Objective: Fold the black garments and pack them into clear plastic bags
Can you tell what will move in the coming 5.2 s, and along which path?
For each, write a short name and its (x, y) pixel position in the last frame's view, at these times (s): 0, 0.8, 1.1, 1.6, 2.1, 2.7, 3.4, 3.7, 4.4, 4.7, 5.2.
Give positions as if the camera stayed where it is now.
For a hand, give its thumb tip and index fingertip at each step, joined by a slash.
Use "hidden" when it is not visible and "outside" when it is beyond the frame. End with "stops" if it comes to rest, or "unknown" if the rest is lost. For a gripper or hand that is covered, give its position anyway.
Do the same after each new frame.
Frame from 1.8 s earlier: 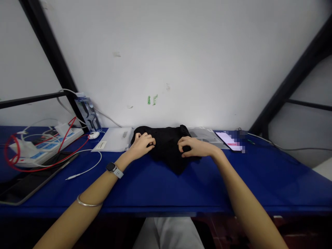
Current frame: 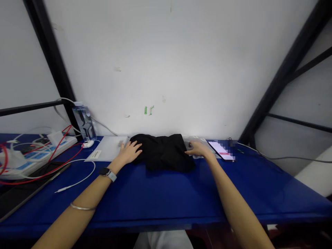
black garment: hidden (199, 128) (165, 138) (155, 145) (157, 146) (159, 142) (159, 145) (162, 148) (188, 133) (178, 140) (175, 143)
clear plastic bag: (201, 146) (199, 128) (164, 138) (154, 145) (153, 144) (157, 142) (155, 142) (157, 143) (150, 136) (110, 113) (113, 147)
left hand: (141, 149)/(142, 144) (141, 149)/(142, 144) (148, 145)/(145, 131) (142, 143)/(136, 129) (161, 155)/(162, 153) (141, 140)/(142, 141) (146, 141)/(148, 141) (153, 145)/(157, 143) (134, 130)/(138, 127) (101, 123)/(102, 113) (118, 154)/(125, 150)
right hand: (187, 153)/(187, 146) (215, 127)/(211, 124) (184, 136)/(178, 130) (167, 153)/(160, 149) (163, 154)/(164, 156) (175, 144)/(174, 147) (166, 149)/(162, 147) (163, 151)/(163, 146) (190, 133)/(186, 134) (182, 140)/(182, 139) (180, 142)/(180, 141)

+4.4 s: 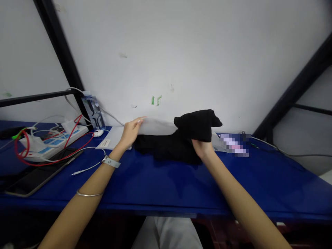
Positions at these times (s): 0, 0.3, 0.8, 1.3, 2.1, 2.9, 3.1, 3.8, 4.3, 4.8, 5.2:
black garment: (198, 124) (187, 131) (184, 135) (174, 136) (182, 135) (166, 134) (168, 133) (181, 117) (172, 130) (171, 151) (171, 151)
clear plastic bag: (157, 126) (117, 102) (121, 137) (118, 137) stops
left hand: (141, 120)/(145, 117) (109, 112)/(109, 103) (126, 144)/(132, 140) (158, 138)/(162, 130) (170, 125)/(168, 129) (153, 121)/(155, 115) (151, 115)/(152, 114) (138, 93)/(139, 94) (140, 113)/(140, 110) (150, 143)/(152, 136) (159, 141)/(161, 133)
right hand: (200, 124)/(196, 126) (190, 132)/(191, 131) (188, 134)/(188, 133) (179, 134)/(176, 132) (182, 130)/(180, 128) (182, 142)/(181, 141) (188, 138)/(184, 136) (218, 118)/(213, 117) (192, 110)/(192, 105) (178, 142)/(178, 135) (195, 141)/(197, 136)

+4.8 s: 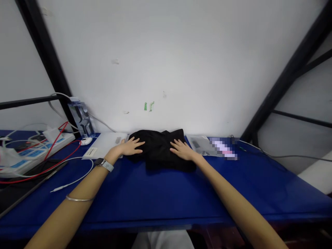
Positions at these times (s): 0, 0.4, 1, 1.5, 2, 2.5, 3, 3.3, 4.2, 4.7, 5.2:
black garment: hidden hidden hidden (162, 144) (165, 145) (162, 143) (162, 143) (161, 141) (165, 147) (167, 144) (187, 129)
clear plastic bag: (201, 145) (205, 146) (200, 138) (162, 145) (163, 147) (158, 144) (158, 144) (158, 143) (159, 142) (162, 145) (131, 124)
left hand: (143, 150)/(145, 142) (152, 148)/(154, 139) (155, 155)/(159, 147) (155, 155)/(157, 150) (160, 151)/(157, 153) (166, 154)/(166, 155) (153, 144)/(154, 147) (140, 137)/(141, 139) (156, 144)/(158, 144) (152, 144)/(160, 138) (112, 121)/(112, 128)
right hand: (171, 148)/(171, 141) (188, 146)/(189, 141) (203, 140)/(200, 139) (168, 154)/(158, 149) (179, 155)/(175, 154) (168, 155)/(170, 157) (174, 150)/(172, 152) (178, 148)/(177, 148) (168, 153)/(170, 141) (173, 147)/(167, 142) (189, 134)/(188, 135)

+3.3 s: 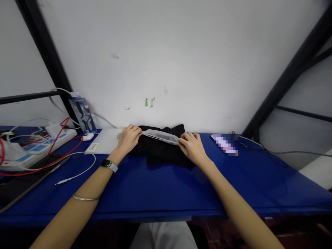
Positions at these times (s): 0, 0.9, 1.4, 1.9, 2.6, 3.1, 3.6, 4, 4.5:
black garment: (163, 137) (167, 143) (169, 139) (189, 125) (173, 135) (160, 148) (157, 149) (156, 149) (153, 147)
clear plastic bag: (161, 136) (161, 135) (164, 138) (133, 119) (111, 139) (107, 142) stops
left hand: (142, 133)/(142, 135) (157, 139)/(159, 139) (153, 140)/(161, 134) (114, 116)/(114, 123) (134, 142)/(136, 130) (157, 140)/(159, 135) (146, 138)/(154, 136) (142, 126)/(145, 123) (132, 143)/(146, 139)
right hand: (179, 143)/(178, 143) (169, 148)/(171, 136) (174, 142)/(168, 138) (191, 130)/(190, 131) (174, 136)/(172, 131) (168, 136)/(166, 135) (158, 150)/(167, 148) (159, 141)/(159, 138) (150, 161)/(149, 158)

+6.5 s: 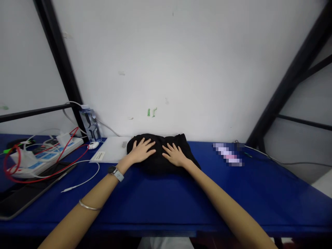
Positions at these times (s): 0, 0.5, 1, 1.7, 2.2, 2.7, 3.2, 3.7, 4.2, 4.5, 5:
left hand: (153, 150)/(154, 143) (156, 156)/(157, 147) (156, 156)/(156, 147) (156, 157)/(156, 148) (155, 156)/(156, 146) (156, 157)/(156, 149) (143, 133)/(145, 132) (141, 138)/(143, 137) (138, 142)/(137, 140) (136, 144)/(137, 141) (134, 144)/(131, 143)

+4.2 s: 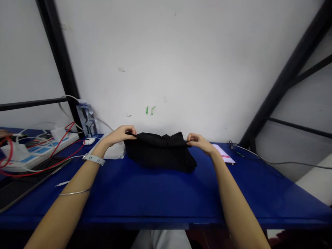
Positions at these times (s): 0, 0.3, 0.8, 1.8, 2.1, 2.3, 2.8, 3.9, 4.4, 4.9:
black garment: (158, 149) (156, 149) (155, 150) (154, 151) (154, 148) (160, 151) (160, 153) (173, 155) (166, 154) (166, 154)
left hand: (136, 139)/(135, 137) (134, 140)/(135, 138) (132, 140)/(129, 139) (129, 147)/(128, 139) (139, 132)/(135, 124) (157, 133)/(154, 127) (154, 144)/(146, 151) (180, 142)/(177, 143) (127, 140)/(126, 137) (123, 145)/(121, 148)
right hand: (187, 144)/(188, 142) (181, 143)/(180, 141) (179, 145)/(180, 146) (175, 145)/(173, 142) (151, 160)/(147, 157) (168, 143)/(164, 143) (167, 153)/(163, 152) (182, 138)/(178, 137) (155, 168)/(157, 148) (156, 168)/(157, 148)

